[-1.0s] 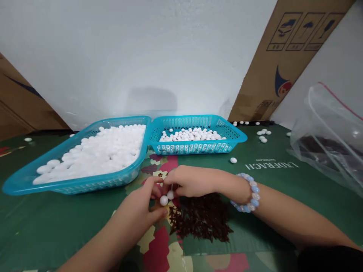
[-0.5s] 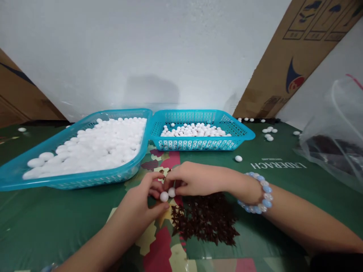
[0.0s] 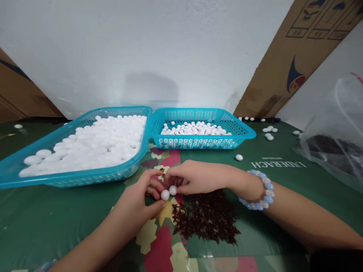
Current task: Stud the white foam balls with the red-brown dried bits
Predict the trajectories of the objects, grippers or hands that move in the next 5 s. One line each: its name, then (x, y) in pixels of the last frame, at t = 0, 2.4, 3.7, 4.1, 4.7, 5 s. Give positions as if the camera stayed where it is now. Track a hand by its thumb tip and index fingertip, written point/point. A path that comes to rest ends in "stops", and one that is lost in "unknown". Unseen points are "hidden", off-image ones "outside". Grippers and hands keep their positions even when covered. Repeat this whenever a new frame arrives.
white foam ball: hidden (197, 178) (178, 162) (175, 171) stops

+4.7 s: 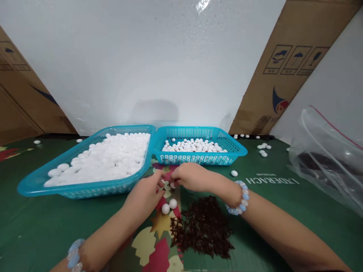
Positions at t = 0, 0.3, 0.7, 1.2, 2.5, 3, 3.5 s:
white foam ball: (173, 184) (173, 187) (174, 190) (174, 189) (179, 174) (176, 173) (174, 169)
white foam ball: hidden hidden hidden hidden (184, 176) (179, 176) (172, 175)
left hand: (162, 189)/(167, 181) (160, 191)/(166, 182) (161, 190)/(167, 184) (164, 192)/(168, 193) (170, 182)/(172, 176) (171, 169)/(171, 168) (161, 173)/(156, 172)
right hand: (176, 183)/(174, 187) (174, 185)/(173, 189) (175, 189)/(175, 194) (176, 189)/(174, 194) (179, 174)/(174, 176) (174, 173)/(170, 172) (174, 170)/(169, 169)

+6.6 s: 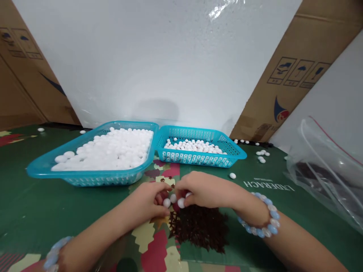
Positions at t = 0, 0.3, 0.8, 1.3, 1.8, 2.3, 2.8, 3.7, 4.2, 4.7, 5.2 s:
white foam ball: (181, 202) (180, 202) (178, 199) (174, 199) (176, 197) stops
white foam ball: (188, 195) (187, 195) (185, 193) (182, 194) hidden hidden hidden hidden (189, 173) (186, 173) (181, 175)
left hand: (168, 211)/(173, 196) (174, 201)/(175, 205) (172, 198)/(172, 200) (168, 208)/(169, 195) (165, 207)/(170, 193) (167, 208)/(172, 187) (167, 206)/(172, 194) (170, 207)/(172, 186) (169, 210)/(172, 192) (160, 184)/(165, 181) (162, 182)/(165, 189)
right hand: (182, 206)/(178, 204) (180, 203)/(177, 202) (180, 201)/(176, 200) (178, 199)/(176, 200) (181, 195)/(177, 197) (185, 194)/(179, 198) (180, 196)/(181, 201) (180, 185)/(180, 182) (184, 178)/(182, 178) (189, 176)/(178, 177) (181, 176)/(173, 177)

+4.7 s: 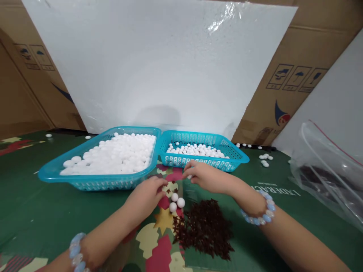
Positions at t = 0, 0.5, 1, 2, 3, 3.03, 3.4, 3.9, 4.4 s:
white foam ball: (189, 177) (185, 178) (172, 173) (170, 176) (176, 168) (178, 165) (186, 158) (184, 162) (182, 166)
left hand: (164, 188)/(169, 185) (166, 186)/(169, 193) (163, 173)/(159, 161) (152, 176)/(166, 174) (156, 188)/(164, 191) (158, 192)/(164, 195) (163, 212)/(165, 215) (174, 219)/(169, 227) (170, 221)/(170, 229)
right hand: (192, 180)/(182, 181) (184, 180)/(177, 181) (173, 178)/(172, 171) (169, 186)/(171, 174) (174, 172)/(178, 166) (176, 170)/(180, 164) (184, 161)/(189, 157) (183, 166)/(187, 160) (181, 170)/(184, 166)

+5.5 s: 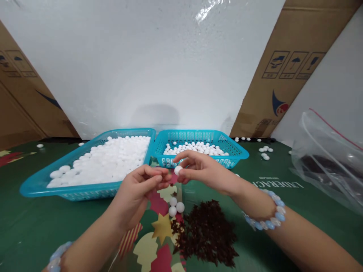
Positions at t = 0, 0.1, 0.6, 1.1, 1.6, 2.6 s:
white foam ball: (178, 171) (178, 174) (168, 182) (171, 181) (174, 183) (176, 193)
left hand: (165, 177)/(161, 178) (163, 176)/(156, 176) (158, 177)/(152, 178) (159, 180)/(151, 178) (157, 187)/(156, 187) (160, 197)/(170, 197)
right hand: (176, 174)/(175, 169) (176, 177)/(172, 174) (166, 190)/(167, 180) (168, 186)/(171, 178) (171, 184)/(172, 180) (170, 192)/(174, 191)

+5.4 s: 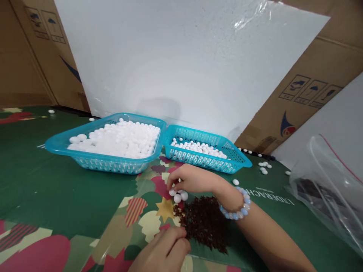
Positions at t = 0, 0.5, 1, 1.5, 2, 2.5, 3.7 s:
right hand: (173, 189)/(166, 193) (242, 168)/(240, 170) (232, 177)/(228, 175) (219, 196)/(201, 200) (211, 184)/(196, 188) (216, 188)/(199, 191) (194, 231)/(185, 210)

